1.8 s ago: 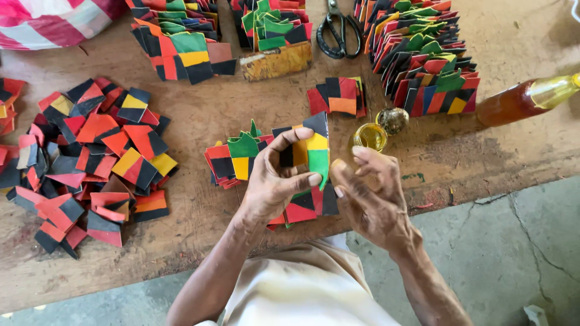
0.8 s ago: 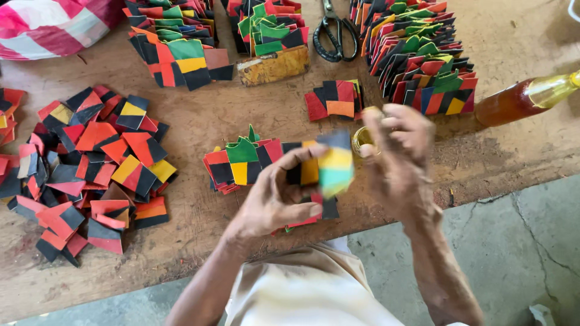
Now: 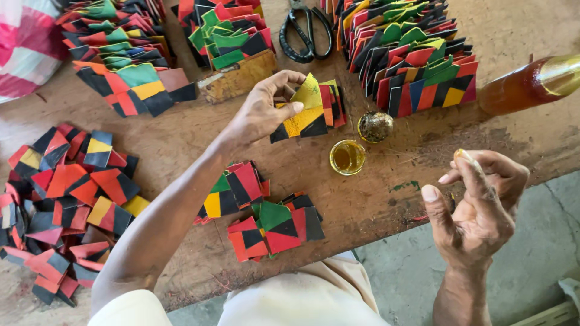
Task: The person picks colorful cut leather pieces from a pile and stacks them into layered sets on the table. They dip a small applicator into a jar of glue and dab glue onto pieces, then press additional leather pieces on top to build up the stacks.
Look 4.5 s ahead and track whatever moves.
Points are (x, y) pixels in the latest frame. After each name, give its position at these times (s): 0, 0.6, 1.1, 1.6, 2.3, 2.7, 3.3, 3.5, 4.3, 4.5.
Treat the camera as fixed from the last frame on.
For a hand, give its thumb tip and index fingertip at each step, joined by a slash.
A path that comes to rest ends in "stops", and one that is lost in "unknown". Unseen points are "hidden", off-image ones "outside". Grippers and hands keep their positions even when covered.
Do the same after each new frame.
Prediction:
small red leather piece with black square: (246, 239) (246, 239) (246, 239) (258, 237) (285, 212) (293, 210) (290, 195) (288, 189) (305, 123) (315, 115)
left hand: (304, 107)/(309, 82) (308, 106)/(300, 70) (264, 216)/(263, 201) (260, 236)/(253, 222) (292, 209)/(292, 176) (297, 210)/(300, 175) (293, 194)/(292, 161) (292, 191)/(289, 158) (305, 148)/(297, 140) (312, 138)/(303, 131)
right hand: (425, 187)/(457, 162) (359, 207)/(361, 165) (371, 186)/(365, 152) (389, 183)/(385, 158) (321, 242)/(324, 185) (318, 235)/(314, 200) (321, 221)/(314, 202) (324, 231)/(310, 223) (405, 187)/(429, 157) (408, 189)/(433, 158)

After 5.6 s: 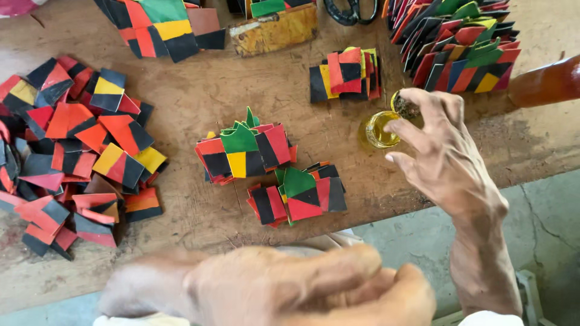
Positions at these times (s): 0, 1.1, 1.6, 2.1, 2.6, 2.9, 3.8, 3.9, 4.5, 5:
pink and black leather piece with green tip: (311, 194) (329, 189) (324, 165) (325, 160) (322, 155) (324, 165) (289, 115) (301, 113) (325, 97) (333, 79)
left hand: (347, 262)/(372, 256) (317, 198)/(327, 184) (323, 173)/(318, 144) (324, 169)/(320, 137) (322, 162)/(316, 132) (325, 174)/(321, 141) (304, 125)/(284, 89) (304, 119)/(297, 100) (303, 111)/(318, 96) (303, 124)/(330, 103)
right hand: (392, 163)/(390, 132) (422, 174)/(449, 142) (346, 209)/(369, 155) (340, 208)/(354, 175) (344, 193)/(344, 178) (345, 175)/(350, 149) (362, 196)/(355, 190) (372, 190)/(374, 183) (414, 182)/(427, 161) (363, 170)/(366, 135)

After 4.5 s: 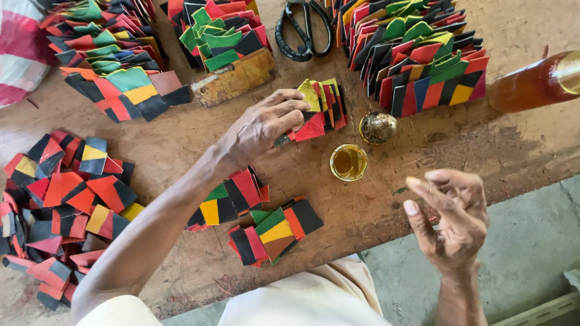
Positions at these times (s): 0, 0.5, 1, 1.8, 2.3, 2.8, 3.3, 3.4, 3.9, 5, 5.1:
small black and pink leather piece: (248, 245) (248, 245) (262, 236) (277, 214) (296, 217) (298, 212) (307, 235) (296, 226) (302, 118) (301, 111) (301, 111)
brown, yellow, green, red and black leather piece: (285, 228) (285, 228) (285, 228) (285, 228) (285, 228) (285, 228) (285, 228) (285, 228) (285, 228) (309, 211) (307, 212)
left hand: (285, 139)/(295, 125) (280, 156)/(301, 135) (266, 238)/(262, 211) (288, 214)/(280, 192) (301, 215)/(300, 186) (303, 209)/(303, 179) (312, 222)/(310, 190) (306, 219)/(300, 193) (301, 138)/(303, 127) (307, 220)/(314, 198) (310, 219)/(314, 199)
right hand: (402, 202)/(410, 181) (351, 192)/(350, 156) (382, 183)/(376, 154) (329, 242)/(331, 196) (317, 242)/(313, 194) (325, 228)/(319, 204) (340, 198)/(331, 170) (356, 192)/(356, 163) (420, 192)/(441, 168) (376, 183)/(367, 149) (378, 186)/(371, 154)

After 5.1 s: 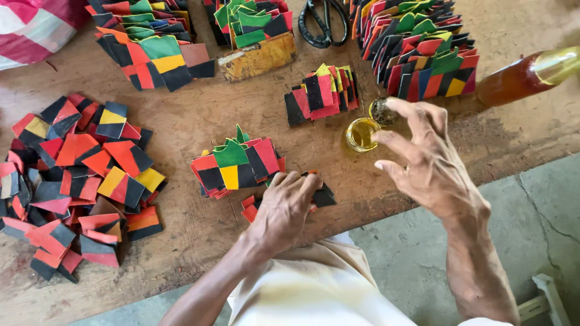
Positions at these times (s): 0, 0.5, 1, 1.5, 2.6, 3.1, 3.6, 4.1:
brown, yellow, green, red and black leather piece: (315, 192) (298, 172) (311, 172) (310, 162) (310, 106) (305, 98) (308, 88) (308, 88)
small red leather piece with black corner: (252, 210) (252, 210) (252, 210) (252, 210) (252, 210) (252, 210) (252, 210) (265, 216)
left hand: (313, 203)/(320, 182) (295, 180)/(290, 149) (313, 180)/(310, 155) (312, 172)/(308, 147) (287, 123)/(307, 102) (293, 121)/(313, 105) (298, 131)/(316, 112) (268, 223)/(261, 197)
right hand: (380, 171)/(375, 139) (394, 176)/(418, 135) (333, 206)/(345, 148) (340, 191)/(341, 168) (429, 174)/(450, 150) (414, 176)/(430, 141) (357, 179)/(364, 149) (384, 174)/(380, 144)

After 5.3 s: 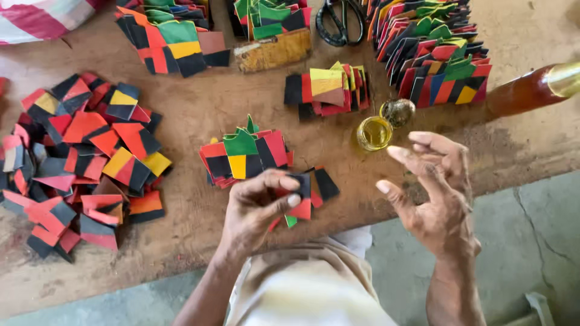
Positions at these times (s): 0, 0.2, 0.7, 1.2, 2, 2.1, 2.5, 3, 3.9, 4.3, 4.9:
small red leather piece with black corner: (297, 195) (301, 183) (310, 177) (311, 162) (322, 90) (324, 90) (325, 86) stops
patchwork leather piece with long green triangle: (314, 188) (314, 188) (314, 188) (314, 188) (314, 188) (314, 188) (314, 188) (314, 189) (322, 159) (324, 156) (322, 140)
left hand: (298, 196)/(296, 184) (301, 185)/(300, 166) (307, 179)/(309, 158) (309, 168)/(310, 145) (320, 118)/(322, 108) (320, 119)/(324, 108) (307, 136)/(317, 122) (302, 208)/(312, 178) (319, 171)/(316, 136) (322, 169)/(321, 135) (319, 151)/(315, 120)
right hand: (375, 181)/(392, 147) (344, 213)/(355, 167) (327, 214)/(332, 180) (332, 204)/(324, 190) (433, 177)/(468, 148) (427, 175)/(462, 141) (366, 180)/(370, 142) (384, 171)/(382, 139) (349, 201)/(368, 148) (342, 192)/(352, 157) (343, 194)/(340, 180)

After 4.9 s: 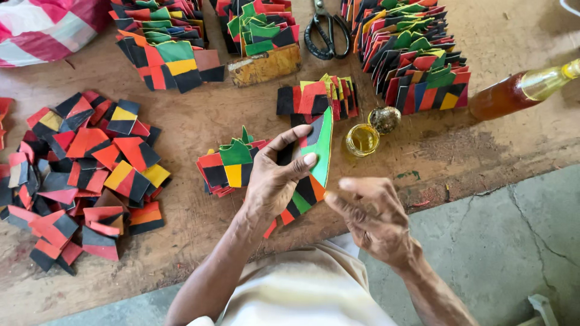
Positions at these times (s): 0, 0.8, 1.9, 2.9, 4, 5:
patchwork leather piece with long green triangle: (314, 148) (313, 141) (308, 115) (307, 102) stops
small angular red and black leather piece: (270, 229) (270, 229) (270, 229) (265, 219) (298, 181) (303, 167)
left hand: (312, 158)/(307, 129) (310, 155)/(300, 123) (291, 131)/(314, 115) (264, 235)/(256, 200) (297, 178)/(301, 160) (304, 171)/(303, 144)
right hand: (337, 200)/(332, 186) (327, 192)/(323, 171) (385, 189)/(394, 157) (380, 186)/(384, 160) (322, 233)/(325, 169) (317, 212)/(313, 182)

